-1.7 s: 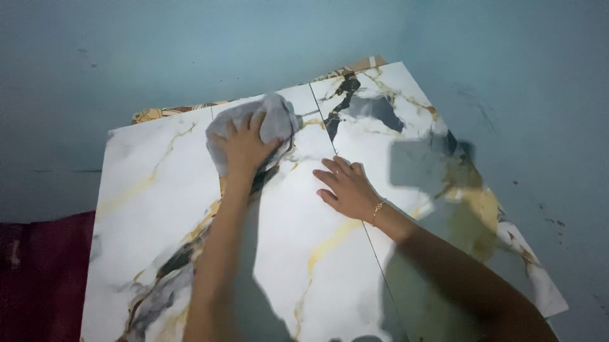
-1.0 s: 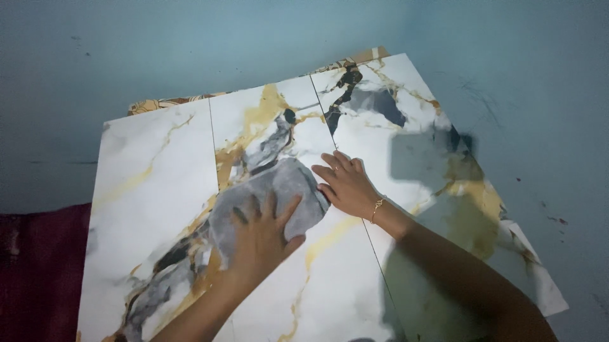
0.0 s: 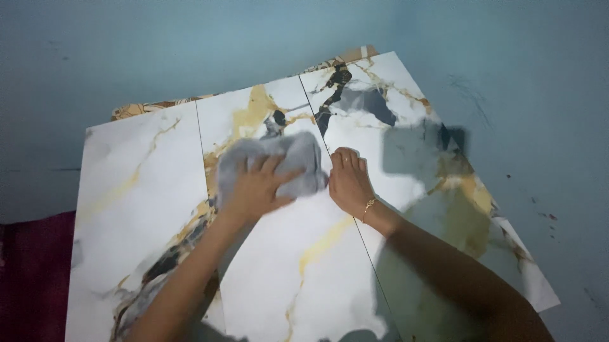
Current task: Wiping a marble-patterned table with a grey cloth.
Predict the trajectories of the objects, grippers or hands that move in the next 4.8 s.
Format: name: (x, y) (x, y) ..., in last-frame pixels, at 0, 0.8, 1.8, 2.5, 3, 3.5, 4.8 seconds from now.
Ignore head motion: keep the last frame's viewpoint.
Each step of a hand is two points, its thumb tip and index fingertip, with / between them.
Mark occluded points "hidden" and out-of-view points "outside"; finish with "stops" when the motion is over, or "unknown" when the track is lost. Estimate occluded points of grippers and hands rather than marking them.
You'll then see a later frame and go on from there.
grey cloth: (271, 169) (231, 134) (259, 264) (226, 144) (237, 290) (190, 167) (154, 187)
left hand: (292, 202)/(303, 169) (253, 140)/(249, 111) (279, 317)/(299, 266) (251, 154)/(242, 121) (267, 335)/(274, 287) (218, 180)/(213, 147) (191, 198)/(180, 165)

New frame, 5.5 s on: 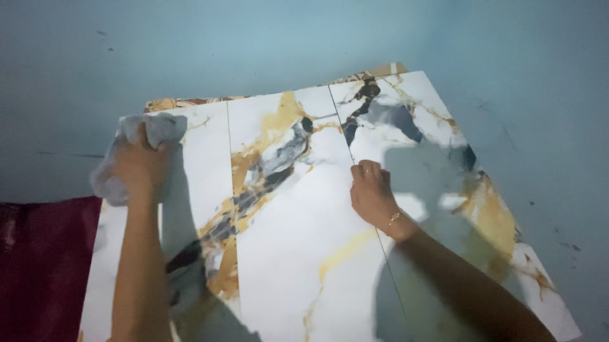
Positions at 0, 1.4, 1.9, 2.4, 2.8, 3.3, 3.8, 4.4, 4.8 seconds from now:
grey cloth: (139, 156) (232, 222) (150, 243) (235, 230) (171, 274) (252, 224) (215, 270) (284, 207) (300, 268)
left hand: (168, 145)/(140, 123) (265, 242)/(260, 203) (185, 255)/(172, 218) (264, 259)/(266, 219) (204, 301)/(203, 254) (279, 251)/(280, 212) (242, 307)/(245, 254) (309, 239)/(315, 200) (302, 318)/(311, 274)
right hand: (354, 187)/(354, 171) (356, 184)/(356, 169) (355, 184)/(356, 171) (355, 186)/(355, 172) (355, 185)/(355, 173) (355, 185)/(355, 172) (355, 184)/(355, 170) (355, 184)/(354, 170) (319, 227)/(319, 202)

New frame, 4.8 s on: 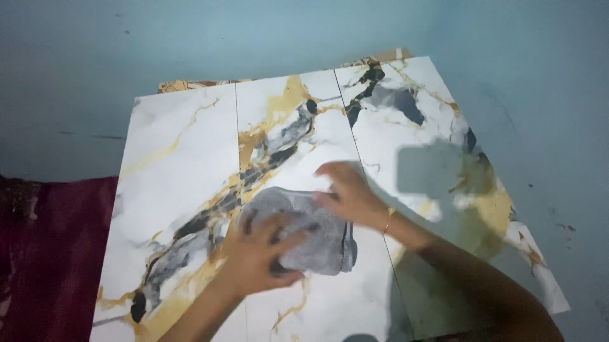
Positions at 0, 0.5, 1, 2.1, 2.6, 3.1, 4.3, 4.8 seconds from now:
grey cloth: (298, 231) (326, 202) (330, 142) (380, 190) (441, 167) (402, 100) (333, 76) (411, 79)
left hand: (299, 276)/(308, 235) (243, 219)/(237, 198) (252, 222)/(244, 199) stops
right hand: (318, 197)/(319, 175) (326, 234)/(298, 206) (318, 165)/(306, 135) (372, 216)/(354, 188) (421, 185)/(427, 148) (376, 107)/(385, 80) (322, 85)/(317, 62) (392, 75)/(405, 56)

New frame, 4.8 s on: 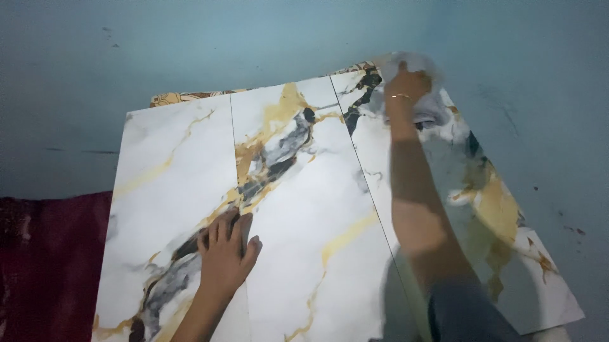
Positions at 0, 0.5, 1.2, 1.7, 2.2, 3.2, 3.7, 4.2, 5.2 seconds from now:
grey cloth: (411, 85) (319, 104) (435, 107) (350, 136) (432, 130) (408, 203) (395, 197) (346, 199) (353, 149)
right hand: (392, 82)/(405, 63) (312, 117)/(300, 94) (410, 108)/(415, 81) (332, 147)/(320, 122) (419, 147)/(416, 120) (407, 228)/(396, 202) (384, 217)/(396, 215) (344, 222)/(319, 198) (338, 164)/(330, 136)

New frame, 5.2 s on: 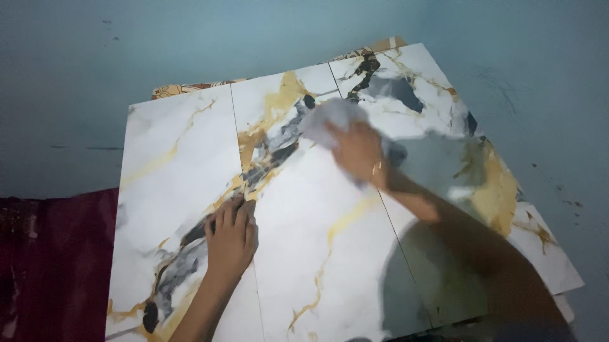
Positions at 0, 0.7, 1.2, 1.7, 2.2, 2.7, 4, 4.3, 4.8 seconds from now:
grey cloth: (350, 136) (253, 120) (351, 82) (260, 104) (338, 84) (330, 117) (328, 235) (342, 184) (309, 196)
left hand: (252, 222)/(250, 202) (251, 225)/(248, 202) (252, 223)/(250, 202) (252, 225)/(251, 202) (252, 222)/(250, 202) (250, 225)/(248, 203) (247, 224)/(237, 212) (245, 223)/(236, 208) (246, 222)/(236, 206)
right hand: (336, 151)/(327, 124) (239, 143)/(225, 117) (332, 81)/(326, 59) (247, 112)/(234, 89) (318, 89)/(312, 68) (310, 122)/(305, 100) (330, 269)/(298, 253) (343, 207)/(313, 191) (307, 228)/(279, 202)

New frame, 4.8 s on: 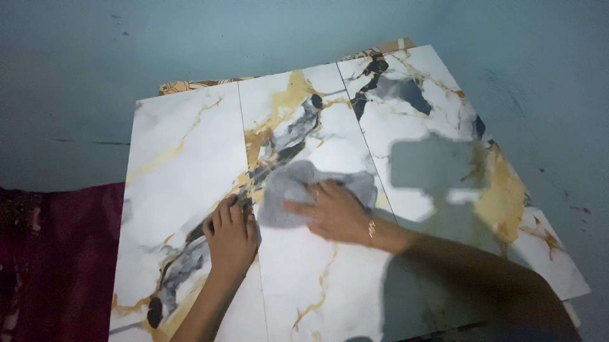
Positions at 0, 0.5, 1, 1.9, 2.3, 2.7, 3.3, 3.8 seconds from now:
grey cloth: (314, 194) (355, 172) (302, 191) (201, 189) (258, 172) (211, 152) (234, 160) (255, 102)
left hand: (250, 219)/(240, 203) (252, 221)/(243, 200) (316, 212)/(303, 176) (241, 195)/(218, 163) (294, 189)/(277, 153) (253, 162)/(233, 131) (269, 179)/(256, 142) (286, 97)/(274, 76)
right hand: (311, 226)/(284, 199) (348, 198)/(324, 173) (314, 208)/(303, 187) (354, 159)/(346, 143) stops

